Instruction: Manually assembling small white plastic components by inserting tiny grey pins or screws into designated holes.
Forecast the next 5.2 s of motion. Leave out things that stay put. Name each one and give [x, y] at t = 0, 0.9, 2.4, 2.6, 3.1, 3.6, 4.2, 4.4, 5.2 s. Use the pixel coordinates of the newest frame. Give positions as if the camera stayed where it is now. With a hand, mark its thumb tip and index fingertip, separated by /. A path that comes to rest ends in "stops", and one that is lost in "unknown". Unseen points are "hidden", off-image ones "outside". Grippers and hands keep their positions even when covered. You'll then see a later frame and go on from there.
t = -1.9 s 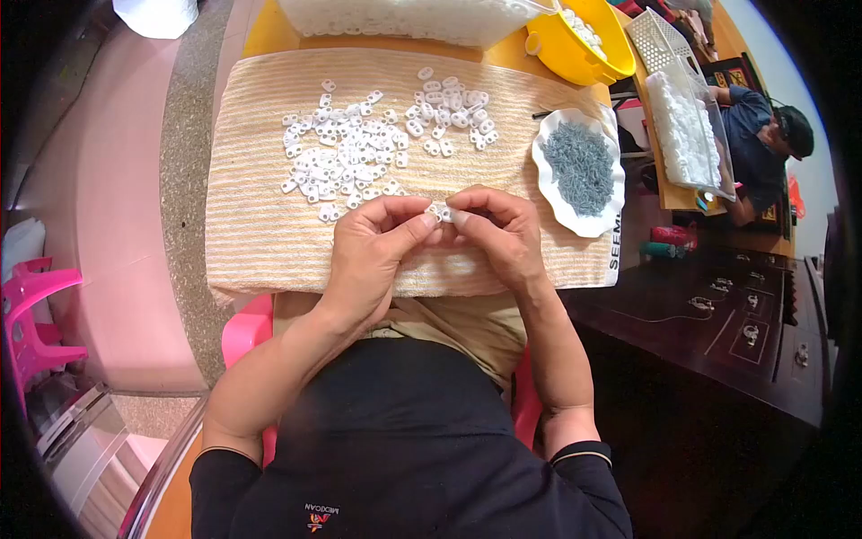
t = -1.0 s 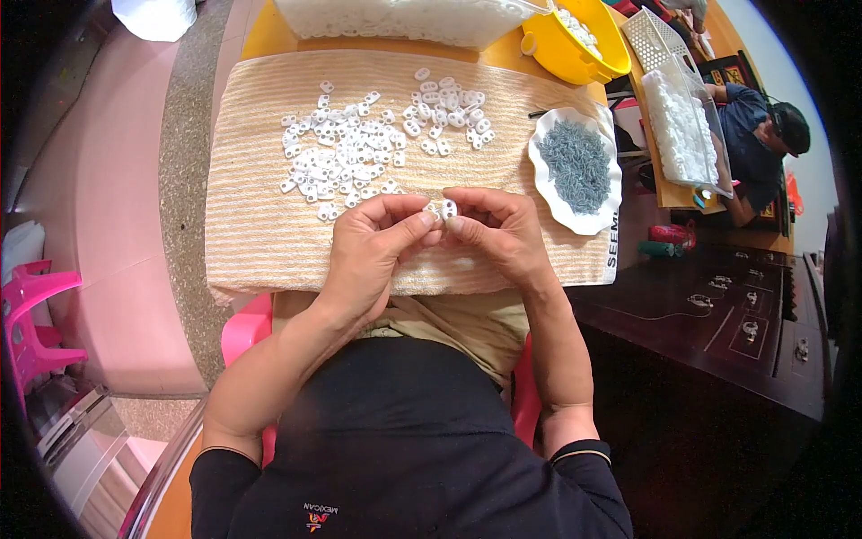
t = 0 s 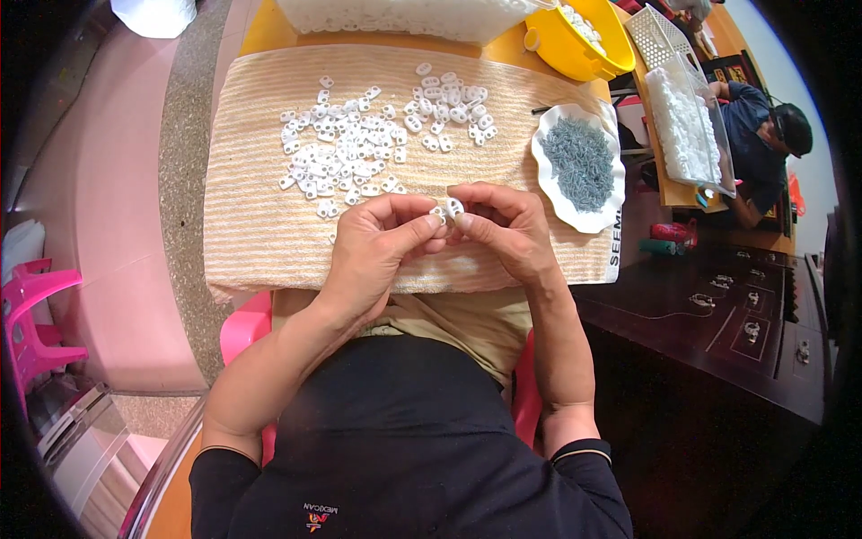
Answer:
white plastic cord-lock plunger: [438, 214] [438, 216] [451, 223] [450, 224] [449, 230] hidden hidden hidden hidden
white oval cord-lock housing: [454, 208] [449, 213] [458, 222] [458, 224] [456, 230] [453, 232] [468, 223] [520, 158] hidden
left hand: [434, 214]/[438, 206] [435, 220]/[438, 210] [446, 226]/[448, 218] [446, 225]/[443, 224] [444, 229]/[441, 229] [446, 233]/[439, 239] [451, 230]/[449, 231] [453, 233]/[453, 236] [456, 236]/[455, 237]
right hand: [461, 219]/[451, 194] [457, 228]/[445, 200] [466, 236]/[451, 205] [465, 239]/[452, 210] [457, 248]/[446, 218] [455, 251]/[444, 224] [472, 236]/[466, 226] [518, 162]/[514, 159] [500, 136]/[504, 122]

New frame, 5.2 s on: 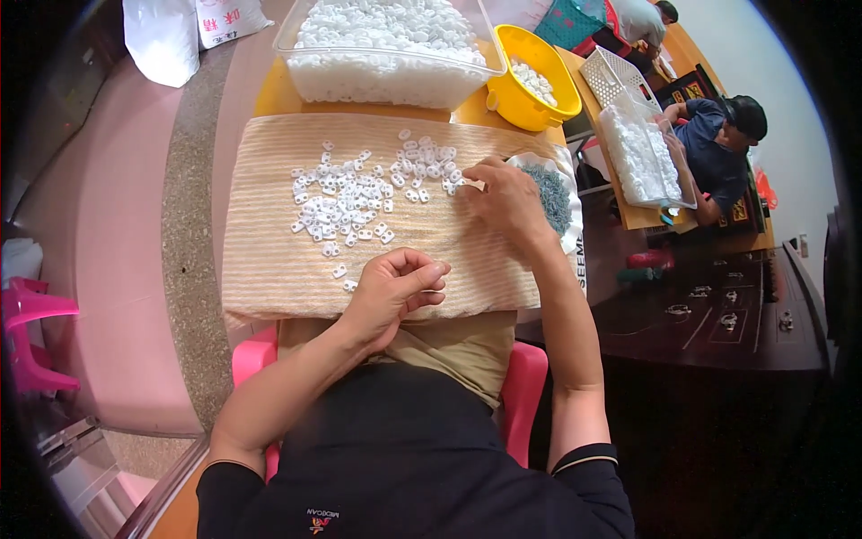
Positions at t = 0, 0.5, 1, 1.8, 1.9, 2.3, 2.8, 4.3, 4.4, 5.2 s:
white plastic cord-lock plunger: [465, 182] [459, 187] [454, 192] [436, 261] [438, 261] [443, 274] [447, 277] [441, 271] stops
right hand: [469, 187]/[472, 174] [462, 180]/[464, 177] [464, 191]/[465, 186] [444, 255]/[444, 245] [445, 256]/[444, 246] [448, 268]/[442, 263] [511, 228]/[512, 220] [507, 232]/[508, 228] [505, 233]/[507, 228] [453, 265]/[448, 257]

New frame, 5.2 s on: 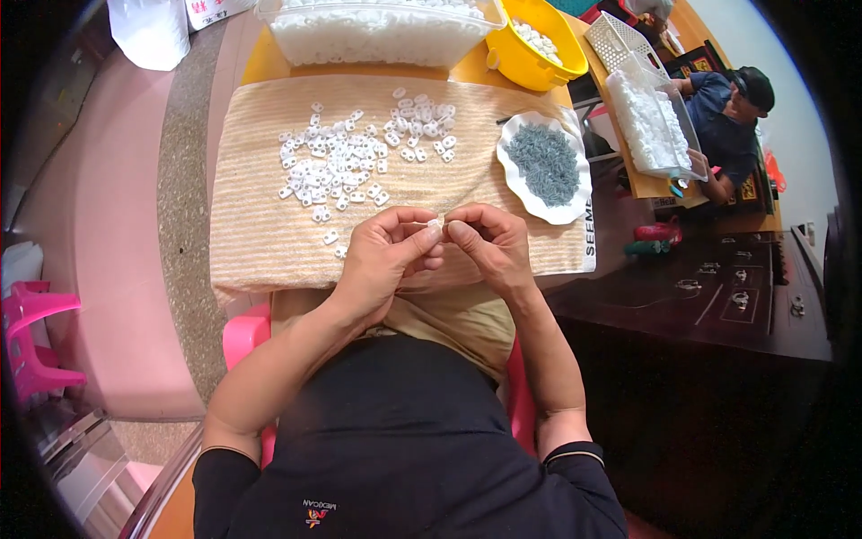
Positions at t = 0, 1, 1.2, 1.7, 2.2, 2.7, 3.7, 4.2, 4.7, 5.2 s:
right hand: [453, 227]/[447, 219] [446, 230]/[441, 224] [446, 227]/[443, 223] [444, 231]/[439, 227] [444, 230]/[440, 226] [441, 232]/[436, 234] [449, 232]/[441, 230] [445, 232]/[439, 239] [448, 226]/[436, 235] [448, 228]/[438, 225]

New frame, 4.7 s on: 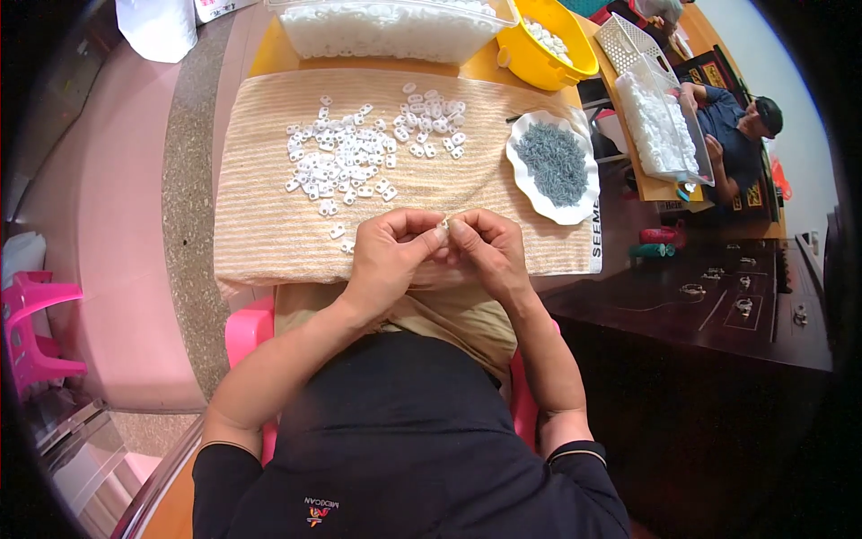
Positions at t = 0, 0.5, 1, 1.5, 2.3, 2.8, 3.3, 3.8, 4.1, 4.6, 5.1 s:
white oval cord-lock housing: [458, 139] [458, 139] [458, 139] [458, 139] [458, 139] [458, 139] [458, 139] [442, 184] [447, 189] [459, 200] [452, 211]
left hand: [443, 230]/[445, 223] [439, 228]/[442, 221] [438, 226]/[441, 220] [434, 223]/[435, 217] [436, 225]/[436, 217] [431, 221]/[432, 215] stops
right hand: [456, 224]/[444, 232] [457, 225]/[446, 222] [458, 225]/[448, 220] [485, 157]/[483, 146] [466, 143]/[465, 137] [466, 173]/[470, 168] [474, 186]/[468, 175] [452, 187]/[448, 177] [452, 192]/[447, 186] [463, 213]/[458, 194] [455, 224]/[449, 201]

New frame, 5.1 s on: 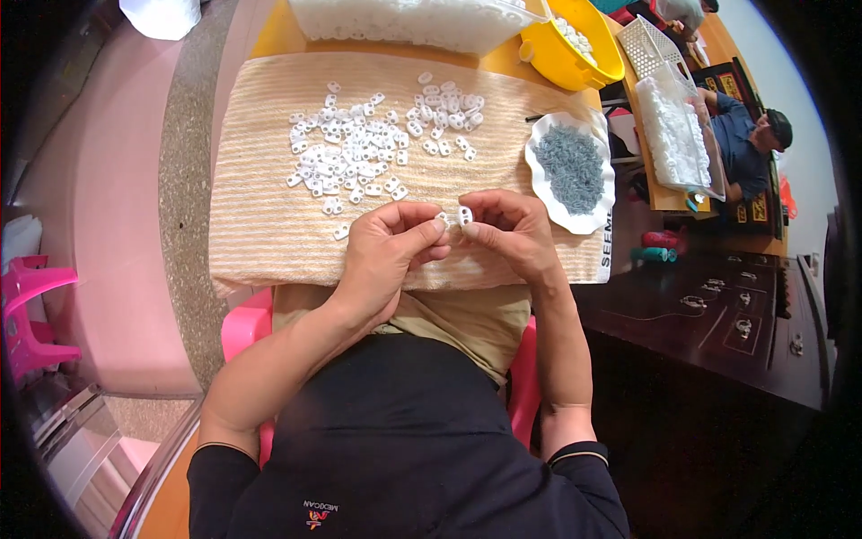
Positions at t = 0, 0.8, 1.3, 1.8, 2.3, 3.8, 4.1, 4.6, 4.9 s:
white plastic cord-lock plunger: [443, 220] [445, 221] [445, 223] [452, 228] [458, 235] hidden hidden hidden hidden
white oval cord-lock housing: [465, 216] [455, 222] [456, 223] [460, 227] [467, 235] [600, 69] hidden hidden hidden
left hand: [436, 219]/[440, 215] [440, 225]/[441, 217] [442, 227]/[444, 221] [446, 230]/[448, 223] [452, 238]/[452, 227] [457, 233]/[457, 236] stops
right hand: [466, 228]/[461, 203] [460, 237]/[453, 211] [460, 237]/[451, 212] [465, 241]/[453, 214] [473, 248]/[459, 220] [603, 80]/[597, 79] [563, 87]/[562, 82] [486, 132]/[484, 118] [485, 139]/[484, 134]

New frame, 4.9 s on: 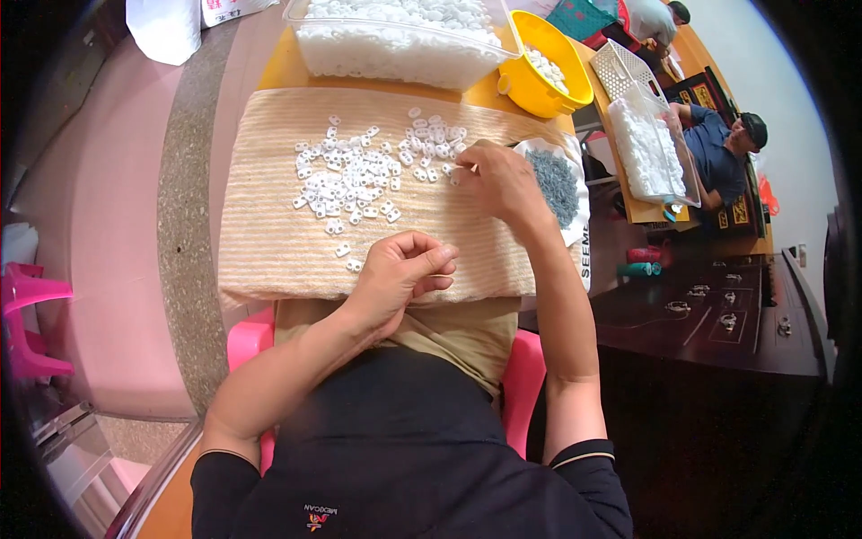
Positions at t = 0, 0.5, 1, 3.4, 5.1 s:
white plastic cord-lock plunger: [454, 178] [450, 210] [453, 251] stops
left hand: [446, 251]/[444, 253] [431, 232]/[431, 229] [442, 244]/[446, 239] [441, 249]/[444, 243] [441, 253]/[444, 245]
right hand: [469, 167]/[468, 162] [456, 213]/[457, 204] [460, 245]/[452, 240] [529, 211]/[534, 214] [455, 256]/[451, 250]

